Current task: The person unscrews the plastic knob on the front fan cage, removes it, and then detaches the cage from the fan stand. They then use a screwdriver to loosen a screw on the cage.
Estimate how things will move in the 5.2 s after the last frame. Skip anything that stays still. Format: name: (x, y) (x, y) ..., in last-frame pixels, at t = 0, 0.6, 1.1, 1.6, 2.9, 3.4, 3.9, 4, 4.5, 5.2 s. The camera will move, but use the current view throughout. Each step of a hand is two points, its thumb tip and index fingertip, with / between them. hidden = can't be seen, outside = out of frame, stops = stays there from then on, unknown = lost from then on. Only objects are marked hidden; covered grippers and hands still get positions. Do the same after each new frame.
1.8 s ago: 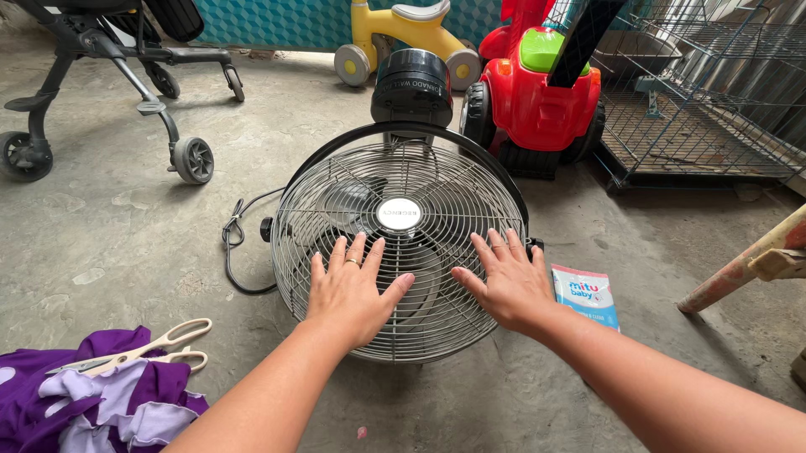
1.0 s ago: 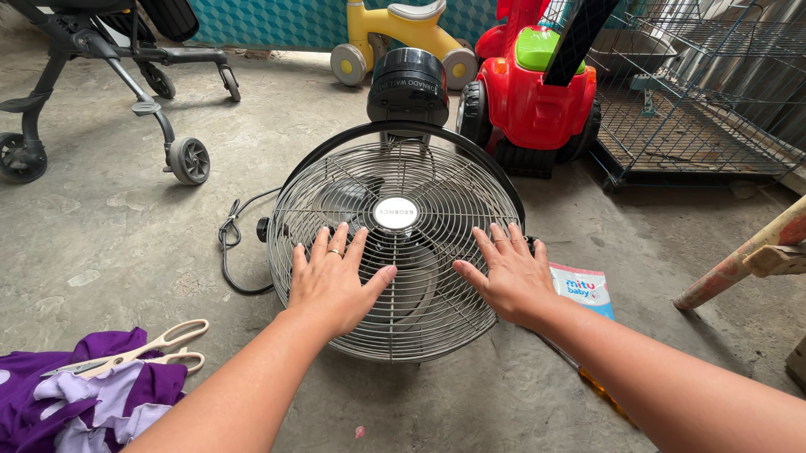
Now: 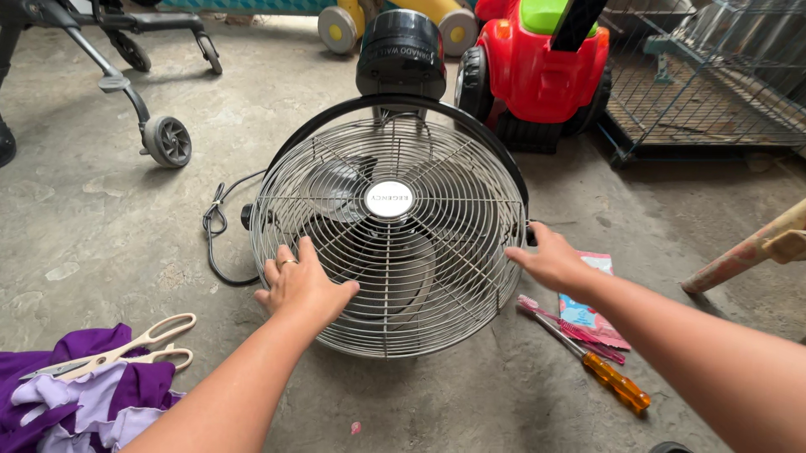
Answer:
metal cage fan with black stand: (389, 219) (390, 223) (362, 220) (343, 220) (338, 215) stops
black plastic knob: (533, 234) hidden hidden hidden (474, 292) stops
left hand: (356, 290)/(301, 238) (332, 271)/(277, 229) (275, 235)/(227, 204) (385, 273)/(351, 203) (400, 327)/(390, 241) stops
right hand: (507, 251)/(529, 222) (512, 233)/(525, 243) (467, 242)/(489, 252) (424, 277)/(444, 297) (479, 298)/(481, 286) (471, 307)/(469, 298) (469, 308)/(473, 295) (470, 309)/(472, 300) (470, 306)/(477, 293) (466, 311)/(489, 287)

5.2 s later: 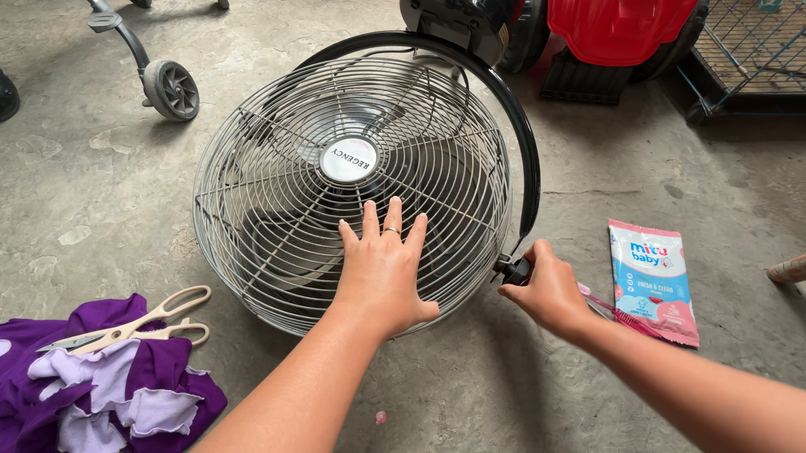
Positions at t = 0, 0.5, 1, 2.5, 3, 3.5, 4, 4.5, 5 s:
right hand: (503, 289)/(531, 262) (517, 276)/(530, 262) (515, 283)/(524, 267) (509, 276)/(514, 271) (512, 279)/(527, 268) (503, 300)/(516, 279) (506, 279)/(509, 272) (510, 281)/(515, 267) (499, 296)/(529, 260)

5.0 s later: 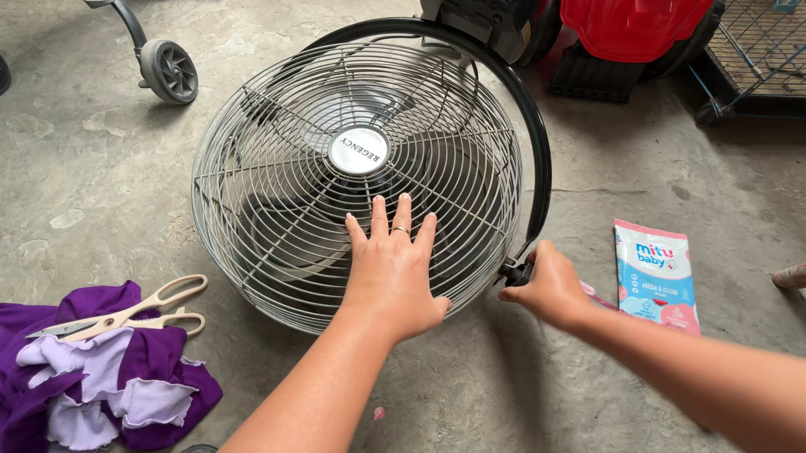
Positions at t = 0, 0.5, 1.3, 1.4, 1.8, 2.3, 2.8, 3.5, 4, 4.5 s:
black plastic knob: (519, 274) (519, 285) (515, 287) (516, 285) (516, 285) (519, 282) (513, 290) stops
right hand: (503, 295)/(535, 259) (517, 284)/(513, 282) (509, 290)/(512, 282) (506, 294)/(508, 289) (502, 301)/(535, 288) (502, 294)/(514, 278) (512, 286)/(519, 275) (505, 305)/(533, 281) (530, 287)/(516, 298) (507, 308)/(536, 282)

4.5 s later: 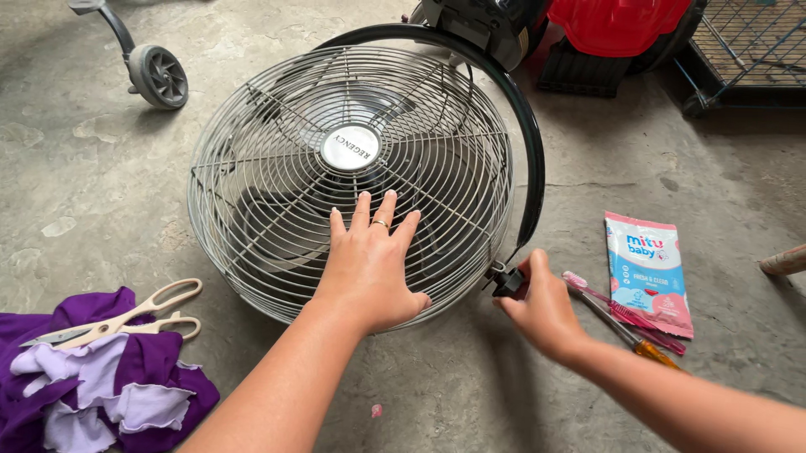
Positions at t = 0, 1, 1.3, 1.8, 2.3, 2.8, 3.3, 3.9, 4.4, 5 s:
right hand: (499, 300)/(526, 273) (503, 270)/(516, 270) (504, 279)/(507, 283) (516, 266)/(497, 284) (503, 286)/(519, 272) (500, 305)/(523, 278) (515, 271)/(506, 284) (508, 288)/(502, 285) (497, 307)/(520, 279) (500, 299)/(522, 278)

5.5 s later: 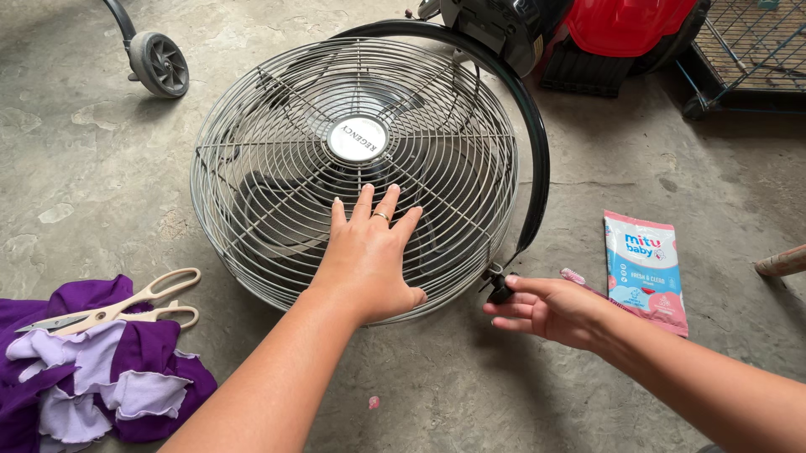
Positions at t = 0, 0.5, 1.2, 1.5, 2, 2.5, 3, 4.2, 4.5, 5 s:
right hand: (511, 279)/(499, 289) (497, 302)/(525, 281) (498, 302)/(524, 279) (503, 283)/(508, 275) (494, 303)/(524, 279) (503, 299)/(510, 289) (492, 310)/(519, 272) (493, 296)/(514, 283) (494, 299)/(514, 275) (503, 303)/(522, 275)

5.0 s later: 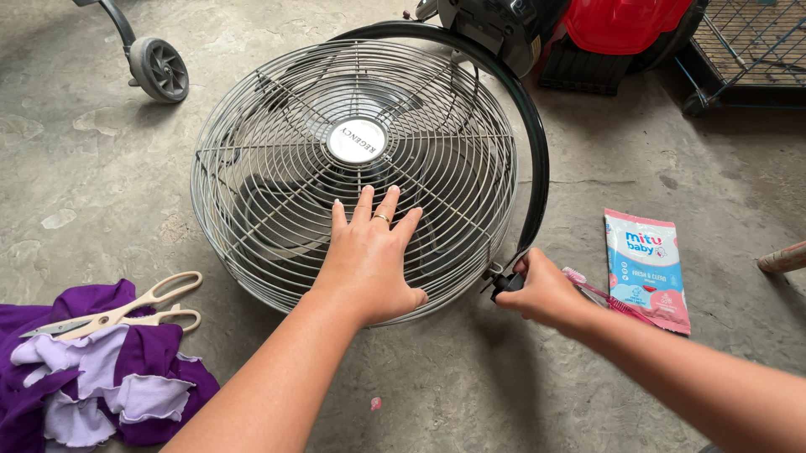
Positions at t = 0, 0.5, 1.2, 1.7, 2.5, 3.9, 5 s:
right hand: (503, 302)/(522, 275) (507, 293)/(513, 271) (496, 299)/(506, 277) (520, 273)/(509, 278) (503, 281)/(504, 278) (514, 266)/(498, 286) (516, 270)/(503, 282)

